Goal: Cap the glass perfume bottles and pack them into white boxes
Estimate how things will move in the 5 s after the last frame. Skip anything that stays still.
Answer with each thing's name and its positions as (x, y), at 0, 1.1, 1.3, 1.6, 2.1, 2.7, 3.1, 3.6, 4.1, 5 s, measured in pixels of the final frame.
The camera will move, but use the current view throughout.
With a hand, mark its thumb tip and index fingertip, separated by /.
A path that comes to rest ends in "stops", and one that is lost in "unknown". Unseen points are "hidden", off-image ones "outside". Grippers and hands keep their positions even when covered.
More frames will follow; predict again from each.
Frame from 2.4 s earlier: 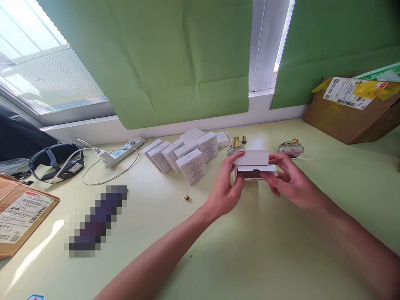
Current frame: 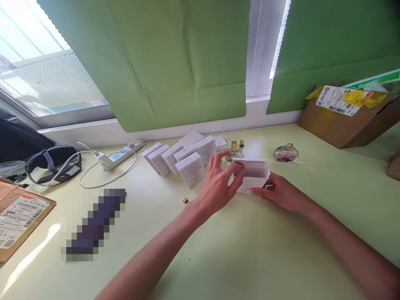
white box with printed text: (252, 178) (238, 182) (235, 178) (236, 179) (235, 178) (237, 176) stops
glass perfume bottle with gold cap: (234, 152) (234, 150) (240, 144) (260, 124) (230, 152) (231, 158) (232, 161) (236, 165) (232, 168) (230, 175)
left hand: (241, 174)/(243, 169) (222, 172)/(225, 165) (220, 164)/(223, 158) (221, 164)/(225, 159) (221, 164)/(223, 156) (223, 168)/(228, 156) (236, 169)/(236, 162) (233, 171)/(238, 169) (231, 173)/(237, 170) (231, 184)/(238, 178)
right hand: (253, 190)/(248, 179) (235, 156)/(235, 150) (245, 144)/(245, 141) (264, 123)/(263, 118) (237, 150)/(232, 142) (240, 157)/(239, 156) (237, 166)/(240, 165) (235, 167)/(241, 170) (240, 169)/(239, 175) (233, 175)/(235, 158)

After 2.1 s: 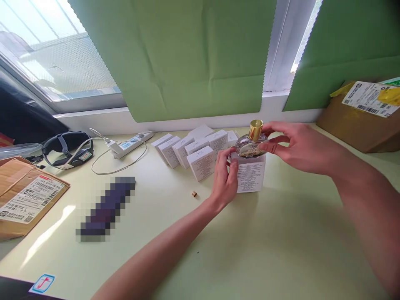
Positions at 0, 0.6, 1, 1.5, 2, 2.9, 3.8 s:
glass perfume bottle with gold cap: (251, 146) (251, 152) (253, 156) (257, 161) (252, 163) (253, 170) (249, 164)
left hand: (236, 159)/(238, 151) (238, 163)/(243, 151) (252, 166)/(252, 158) (250, 167)/(254, 166) (247, 169)/(252, 167) (248, 180)/(255, 175) (246, 167)/(252, 158)
right hand: (256, 145)/(250, 136) (258, 152)/(256, 151) (253, 162)/(256, 162) (251, 163)/(256, 167) (256, 166)/(253, 172) (250, 171)/(249, 155) (250, 167)/(247, 163)

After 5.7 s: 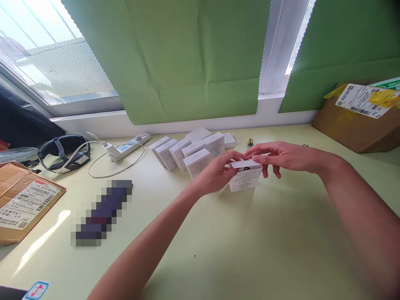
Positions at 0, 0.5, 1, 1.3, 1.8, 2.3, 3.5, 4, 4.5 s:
left hand: (236, 168)/(248, 162) (242, 169)/(249, 163) (241, 171)/(252, 163) (242, 171)/(253, 163) (244, 167)/(252, 165) (242, 169)/(250, 160) (246, 165)/(249, 160) (245, 167)/(249, 160) (248, 174)/(255, 163)
right hand: (255, 161)/(241, 156) (252, 164)/(239, 160) (252, 165)/(240, 160) (251, 164)/(240, 161) (254, 171)/(241, 161) (252, 166)/(241, 162) (249, 166)/(239, 160) (246, 168)/(235, 162) (292, 129)/(285, 124)

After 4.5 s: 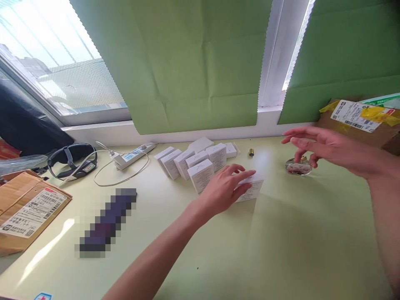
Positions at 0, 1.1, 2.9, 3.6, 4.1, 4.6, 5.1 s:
white box with printed text: (249, 188) (233, 160) (229, 162) stops
white box with red flower picture: (230, 149) (230, 149) (230, 149) (227, 144) (248, 105) (278, 201) (274, 214)
left hand: (250, 185)/(256, 174) (232, 151)/(234, 143) (205, 143)/(202, 136) (217, 149)/(223, 141) (245, 124)/(238, 99) (215, 140)/(208, 130) (205, 144)/(203, 141)
right hand: (289, 143)/(282, 138) (317, 125)/(310, 126) (297, 166)/(296, 166) unknown

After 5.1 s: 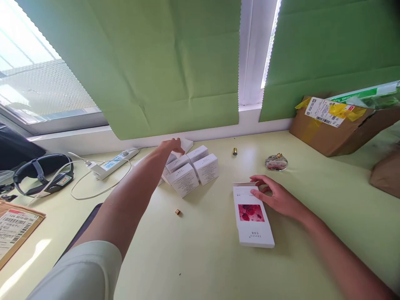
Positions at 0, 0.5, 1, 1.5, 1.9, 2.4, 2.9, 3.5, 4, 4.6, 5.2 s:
white box with printed text: (206, 168) (206, 168) (206, 168) (206, 168) (206, 168) (206, 171) (199, 154) (190, 151) stops
white box with red flower picture: (252, 214) (251, 212) (250, 213) (267, 218) (284, 232) (272, 224) (268, 222) (248, 224) (232, 219) (232, 231) (232, 233)
folded white cardboard insert: (183, 147) (190, 142) (204, 145) (221, 120) (233, 178) stops
left hand: (189, 147)/(187, 144) (178, 125)/(174, 101) (199, 148)/(198, 142) (208, 115)/(208, 116) (238, 171)/(235, 165) (209, 172)/(207, 144) (199, 154)/(200, 134) (196, 139)/(190, 123) (230, 217)/(227, 196) (229, 232)/(233, 204) (230, 234)/(233, 205)
right hand: (253, 189)/(250, 181) (253, 186)/(249, 185) (253, 183)/(249, 185) (266, 175)/(263, 181) (263, 189)/(262, 192) (261, 186)/(259, 189) (260, 183)/(259, 187) (255, 188)/(248, 189) (249, 200)/(235, 187) (249, 214)/(236, 193) (249, 220)/(236, 200)

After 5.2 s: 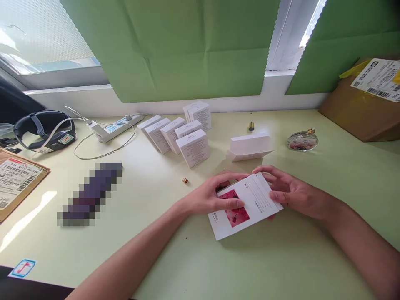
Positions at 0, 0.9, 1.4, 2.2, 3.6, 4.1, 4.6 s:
white box with red flower picture: (242, 206) (242, 212) (242, 213) (241, 215) (243, 200) (243, 171) (229, 181)
left hand: (246, 205)/(250, 178) (246, 211)/(255, 185) (247, 214)/(255, 184) (247, 215)/(256, 186) (227, 169)/(236, 166) (229, 174)/(221, 153) (225, 170)/(216, 153)
right hand: (270, 194)/(253, 174) (271, 208)/(247, 174) (264, 186)/(243, 175) (259, 189)/(242, 174) (267, 187)/(253, 166) (253, 185)/(253, 170) (267, 168)/(269, 151)

